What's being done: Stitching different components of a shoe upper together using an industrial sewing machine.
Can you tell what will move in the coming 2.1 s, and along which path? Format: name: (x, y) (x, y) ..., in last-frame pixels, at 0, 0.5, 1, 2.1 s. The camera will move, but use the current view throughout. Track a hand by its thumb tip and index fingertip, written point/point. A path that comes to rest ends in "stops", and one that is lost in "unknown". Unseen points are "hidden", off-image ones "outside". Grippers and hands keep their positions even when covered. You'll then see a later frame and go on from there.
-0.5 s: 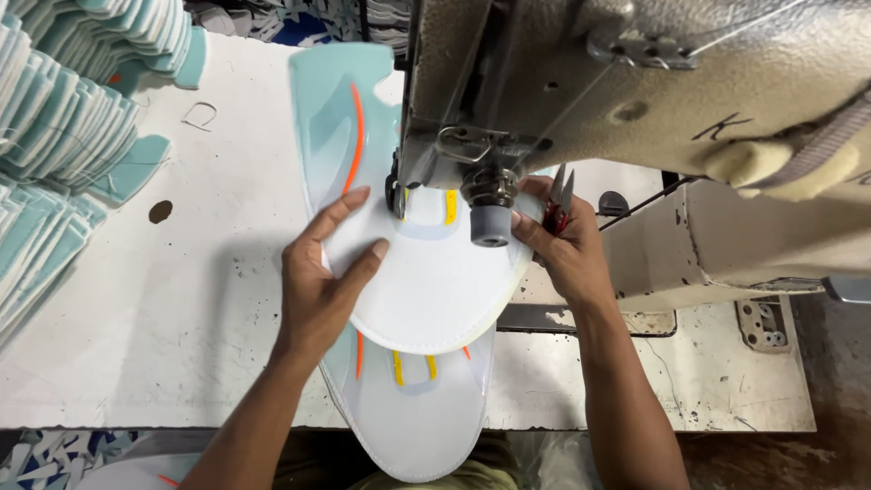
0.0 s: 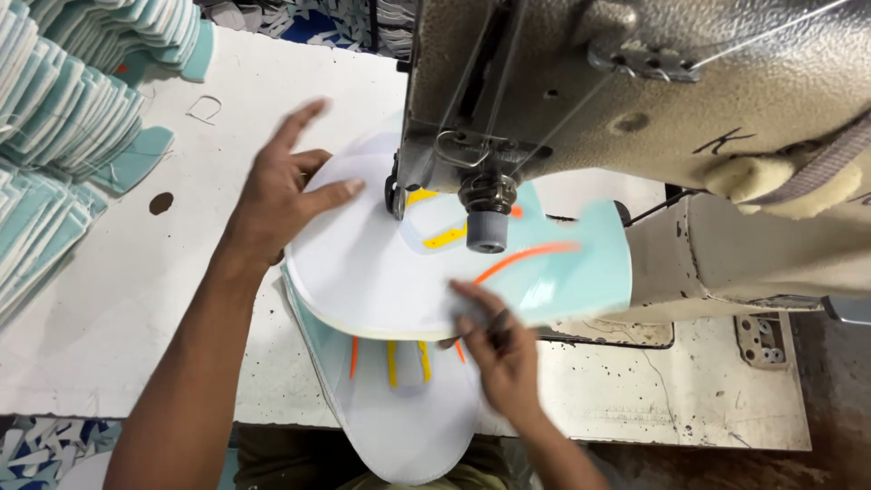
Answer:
red-handled thread snips: (498, 325) (493, 424) hidden (571, 268)
left hand: (360, 198)/(327, 113) (406, 294)/(381, 243) (383, 266)/(385, 208) (357, 230)/(330, 148)
right hand: (463, 318)/(465, 285) (464, 402)/(441, 375) (535, 175)/(539, 157) (529, 259)/(533, 228)

